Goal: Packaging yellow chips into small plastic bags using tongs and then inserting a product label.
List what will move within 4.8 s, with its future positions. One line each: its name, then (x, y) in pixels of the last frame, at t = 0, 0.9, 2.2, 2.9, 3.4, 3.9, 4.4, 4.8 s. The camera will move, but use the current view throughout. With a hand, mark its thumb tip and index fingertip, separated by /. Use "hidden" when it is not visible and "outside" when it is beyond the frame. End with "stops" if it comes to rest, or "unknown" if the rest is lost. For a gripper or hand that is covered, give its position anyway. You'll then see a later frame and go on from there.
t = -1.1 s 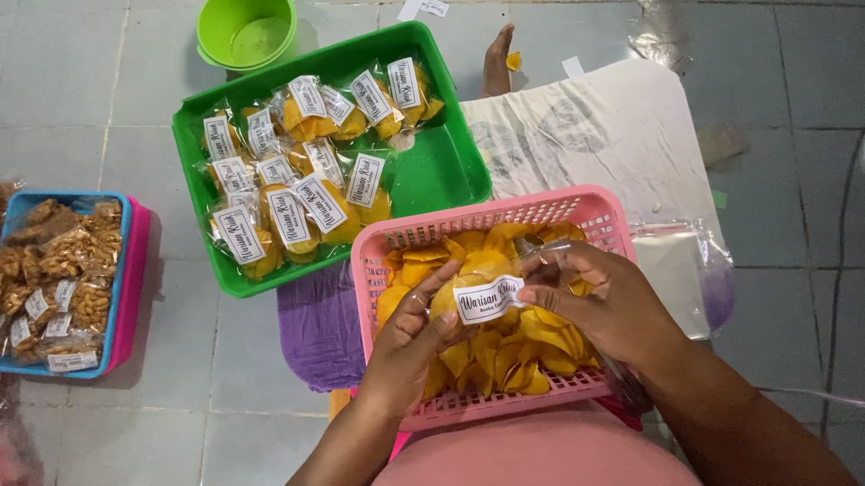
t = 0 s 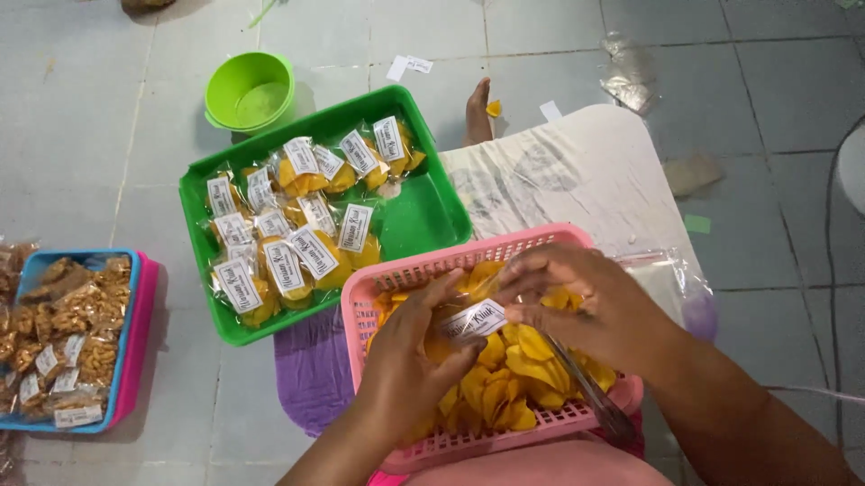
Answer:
small clear bag of yellow chips with white label: (468, 324) (469, 358) (510, 477) (504, 461) (500, 455) (478, 450) (478, 463) (473, 456)
left hand: (478, 345)/(460, 272) (484, 388)/(465, 319) (496, 455)/(474, 445) (459, 414)/(460, 414) (457, 418)/(463, 411) (449, 441)/(420, 409) (473, 475)/(452, 439) (462, 460)/(450, 458)
right hand: (511, 317)/(502, 282) (541, 361)/(534, 316) (545, 465)/(537, 456) (539, 431)/(540, 386) (530, 438)/(547, 400) (515, 437)/(505, 417) (507, 449)/(499, 438) (505, 450)/(494, 427)

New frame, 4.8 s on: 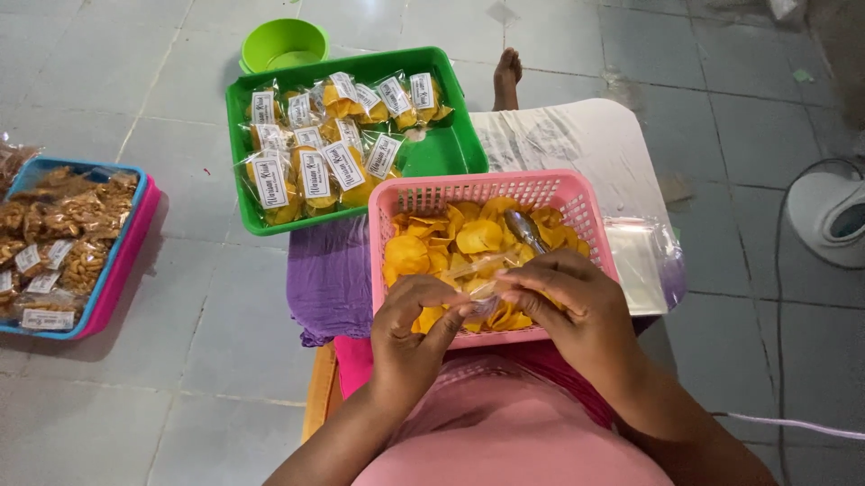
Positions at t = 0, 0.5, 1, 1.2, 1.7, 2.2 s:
small clear bag of yellow chips with white label: (480, 301) (489, 315) (345, 149) (370, 104) (367, 95) (386, 75)
left hand: (468, 308)/(460, 298) (472, 304)/(469, 291) (316, 131)/(325, 155) (348, 83)/(349, 89) (351, 72)/(342, 64) (395, 71)/(391, 44)
right hand: (508, 298)/(503, 274) (517, 294)/(510, 276) (648, 241)/(650, 223) (673, 248)/(676, 231) (686, 248)/(686, 237) (681, 259)/(684, 250)

